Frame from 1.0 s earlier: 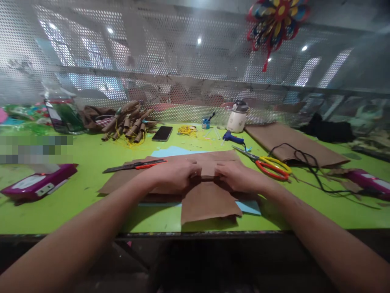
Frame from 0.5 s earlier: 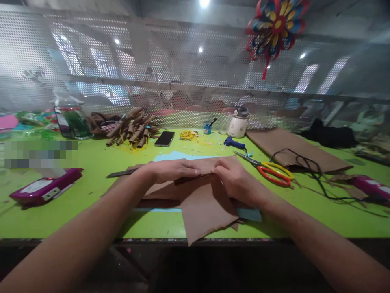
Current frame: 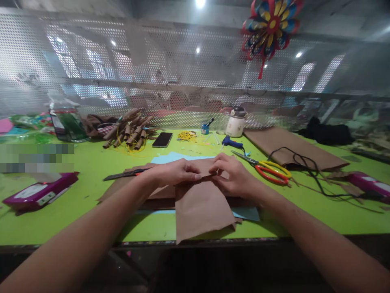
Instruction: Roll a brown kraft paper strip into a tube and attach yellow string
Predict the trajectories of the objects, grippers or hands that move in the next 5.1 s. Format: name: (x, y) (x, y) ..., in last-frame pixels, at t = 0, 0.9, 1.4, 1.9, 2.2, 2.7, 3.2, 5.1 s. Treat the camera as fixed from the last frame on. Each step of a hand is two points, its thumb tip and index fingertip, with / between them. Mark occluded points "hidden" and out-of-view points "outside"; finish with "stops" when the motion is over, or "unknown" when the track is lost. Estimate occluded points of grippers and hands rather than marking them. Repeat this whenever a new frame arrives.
brown kraft paper strip: (204, 208) (203, 205) (206, 203) (211, 197) (216, 196) (220, 218) (201, 196) (206, 198)
left hand: (203, 179)/(203, 183) (203, 179)/(201, 181) (200, 179)/(196, 183) (199, 174)/(190, 183) (203, 170)/(191, 179) (214, 182)/(210, 193) (200, 152)/(202, 160) (200, 181)/(199, 184)
right hand: (215, 177)/(211, 175) (211, 175)/(214, 182) (213, 178)/(211, 178) (216, 170)/(214, 175) (223, 165)/(220, 168) (227, 191)/(215, 184) (216, 171)/(208, 174) (210, 181)/(209, 183)

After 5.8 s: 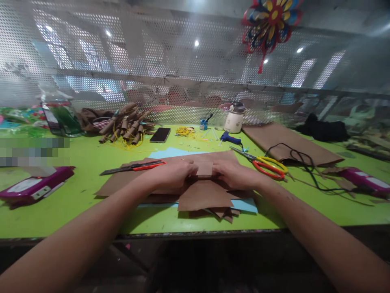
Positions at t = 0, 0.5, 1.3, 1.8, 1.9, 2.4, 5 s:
brown kraft paper strip: (205, 195) (205, 199) (198, 198) (203, 194) (204, 194) (210, 190) (199, 194)
left hand: (189, 181)/(190, 181) (197, 175)/(191, 178) (200, 172)/(197, 180) (204, 172)/(207, 172) (203, 172)/(206, 172) (198, 174)/(196, 176) (194, 176)/(192, 182)
right hand: (219, 180)/(216, 180) (214, 176)/(213, 179) (208, 171)/(208, 173) (208, 169)/(208, 175) (208, 170)/(209, 175) (214, 168)/(215, 172) (207, 175)/(205, 176)

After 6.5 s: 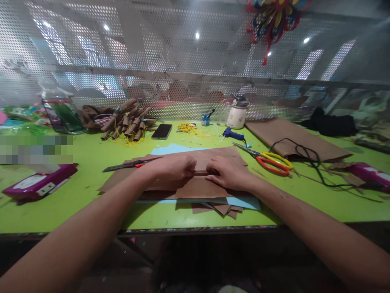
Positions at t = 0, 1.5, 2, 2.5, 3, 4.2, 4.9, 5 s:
brown kraft paper strip: (201, 186) (201, 189) (201, 188) (200, 189) (204, 185) (209, 182) (209, 176) (210, 174)
left hand: (188, 174)/(186, 176) (187, 178)/(188, 177) (202, 166)/(194, 176) (206, 168)/(209, 170) (207, 168)/(206, 168) (205, 166)/(203, 169) (200, 161)/(192, 168) (199, 159)/(192, 166)
right hand: (208, 176)/(210, 175) (216, 177)/(216, 180) (212, 166)/(212, 170) (212, 171)/(205, 160) (212, 167)/(213, 169) (214, 166)/(206, 163) (224, 157)/(226, 167) (228, 151)/(225, 163)

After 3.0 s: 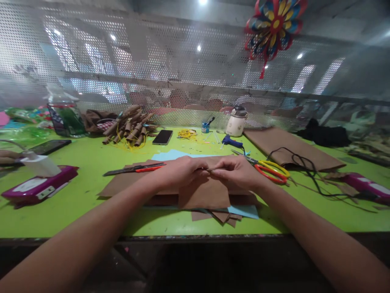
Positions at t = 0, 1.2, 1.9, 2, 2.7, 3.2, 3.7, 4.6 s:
brown kraft paper strip: (204, 192) (209, 189) (209, 183) (210, 181) (215, 185) (207, 195) (202, 192) (203, 192)
left hand: (207, 175)/(206, 175) (205, 173)/(204, 176) (200, 168)/(193, 174) (200, 165)/(193, 172) (215, 185)/(214, 191) (206, 167)/(203, 171) (197, 179)/(193, 182) (187, 184)/(190, 182)
right hand: (213, 174)/(213, 176) (214, 173)/(206, 170) (224, 164)/(225, 174) (228, 159)/(224, 170) (227, 180)/(219, 172) (209, 177)/(204, 177) (208, 180)/(205, 180) (215, 181)/(213, 182)

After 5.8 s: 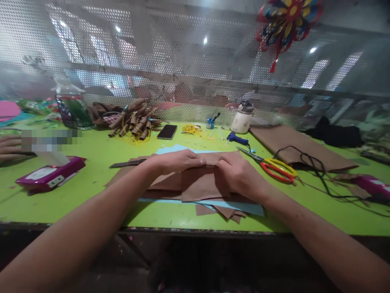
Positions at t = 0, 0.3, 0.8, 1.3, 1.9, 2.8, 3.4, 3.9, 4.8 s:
brown kraft paper strip: (204, 182) (206, 182) (210, 184) (210, 184) (216, 178) (217, 173) (217, 171) (231, 184) (214, 186)
left hand: (208, 163)/(202, 173) (209, 166)/(209, 173) (212, 171)/(216, 171) (213, 172)/(212, 173) (210, 168)/(203, 170) (204, 165)/(197, 173) (206, 160)/(199, 168) (215, 172)/(211, 179) (210, 169)/(209, 170)
right hand: (221, 168)/(222, 174) (221, 167)/(219, 168) (218, 165)/(220, 176) (219, 169)/(222, 175) (221, 164)/(219, 167) (225, 160)/(224, 163) (230, 154)/(230, 162) (231, 180)/(217, 167) (216, 171)/(212, 173)

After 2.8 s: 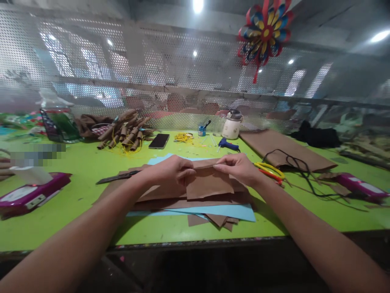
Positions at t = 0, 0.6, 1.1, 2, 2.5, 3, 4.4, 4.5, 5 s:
brown kraft paper strip: (209, 181) (208, 179) (220, 192) (206, 194) (198, 193) (198, 193) (198, 193) (198, 193) (194, 190)
left hand: (196, 174)/(189, 183) (197, 169)/(190, 177) (205, 181)/(202, 188) (201, 178)/(201, 179) (189, 184)/(188, 183) (187, 183)/(185, 185) (186, 186)/(187, 186) (191, 181)/(188, 185) (197, 175)/(191, 183)
right hand: (215, 168)/(215, 170) (219, 162)/(221, 169) (220, 188)/(207, 176) (208, 179)/(204, 182) (205, 181)/(202, 182) (204, 183)/(206, 184) (211, 186)/(212, 188) (212, 184)/(213, 187) (211, 176)/(212, 182)

